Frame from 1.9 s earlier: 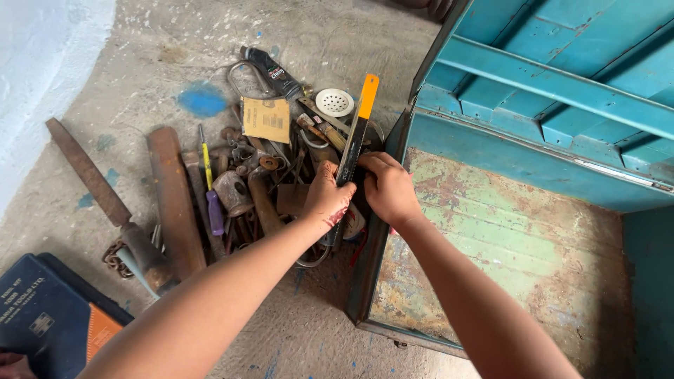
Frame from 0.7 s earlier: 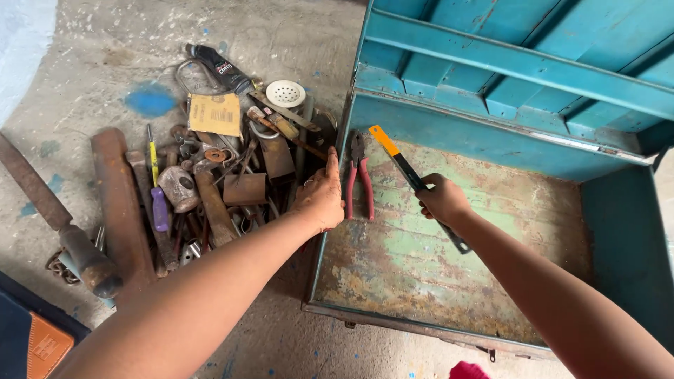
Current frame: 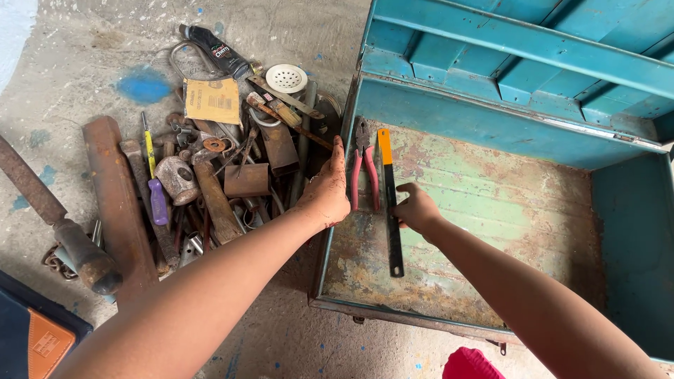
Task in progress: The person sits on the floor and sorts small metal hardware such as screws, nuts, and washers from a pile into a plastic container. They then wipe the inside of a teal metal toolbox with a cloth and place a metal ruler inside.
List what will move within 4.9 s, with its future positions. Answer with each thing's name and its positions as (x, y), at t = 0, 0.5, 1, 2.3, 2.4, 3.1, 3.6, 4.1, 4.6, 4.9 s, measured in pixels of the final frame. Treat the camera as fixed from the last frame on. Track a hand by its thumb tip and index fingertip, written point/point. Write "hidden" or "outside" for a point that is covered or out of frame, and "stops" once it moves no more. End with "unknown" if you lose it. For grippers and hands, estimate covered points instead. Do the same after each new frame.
black and orange hacksaw blade: (391, 202) (416, 198) (473, 155) (468, 163) stops
left hand: (341, 201)/(334, 137) (367, 179)/(349, 115) (375, 142)/(377, 88) (355, 179)/(356, 115) (346, 183)/(352, 118) (347, 181)/(358, 120) (367, 164)/(360, 120) (258, 146)/(255, 117) (245, 165)/(238, 138) (237, 165)/(223, 137)
right hand: (396, 211)/(398, 191) (419, 212)/(416, 205) (464, 160)/(468, 153) (472, 279)/(484, 289) (470, 297)/(482, 307) (451, 331)/(455, 335) (399, 204)/(407, 204) (294, 133)/(313, 106) (300, 133)/(337, 127) (291, 134)/(347, 124)

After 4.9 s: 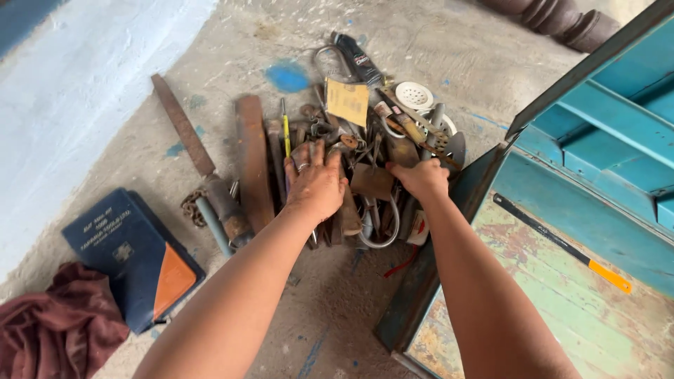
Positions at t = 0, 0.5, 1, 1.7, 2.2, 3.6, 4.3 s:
short rusty rectangular metal tube: (402, 151) (400, 155) (398, 160) (365, 199) (375, 181) (327, 198) (320, 211)
bunch of rusty tools and hardware: (356, 174) (359, 177) (359, 180) (333, 217) (315, 226) stops
left hand: (340, 183)/(332, 156) (352, 169)/(328, 141) (349, 178)/(333, 147) (328, 230)/(321, 191) (318, 169)/(321, 161) (317, 168)/(313, 165) (305, 186)/(302, 183)
right hand: (384, 166)/(434, 167) (377, 174)/(411, 143) (387, 188)/(413, 152) (361, 229)/(381, 179) (377, 190)/(382, 157) (366, 166)/(358, 179) (365, 186)/(357, 196)

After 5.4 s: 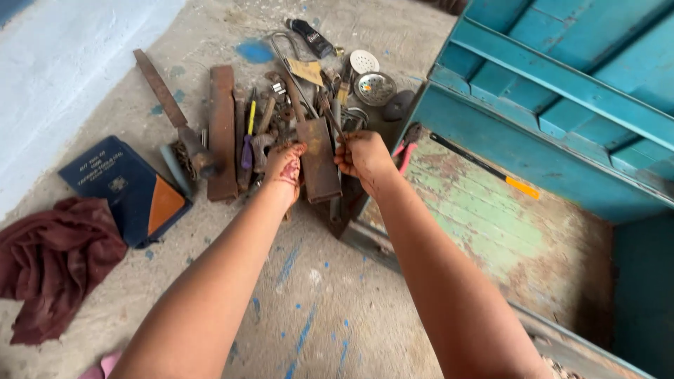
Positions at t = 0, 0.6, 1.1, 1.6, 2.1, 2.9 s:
short rusty rectangular metal tube: (318, 159) (331, 144) (324, 142) (305, 128) (323, 137) (352, 144)
thin rusty metal pincers: (336, 126) (351, 129) (358, 123) (356, 110) (411, 116) (432, 166)
left hand: (299, 152)/(302, 147) (316, 127)/(319, 128) (301, 118)/(319, 126) (258, 97)/(327, 109) (297, 107)/(337, 114) (352, 122)/(368, 126)
right hand: (349, 141)/(338, 142) (367, 154)/(356, 152) (372, 140)/(361, 133) (361, 140)/(350, 128) (414, 151)/(403, 144) (431, 182)/(426, 179)

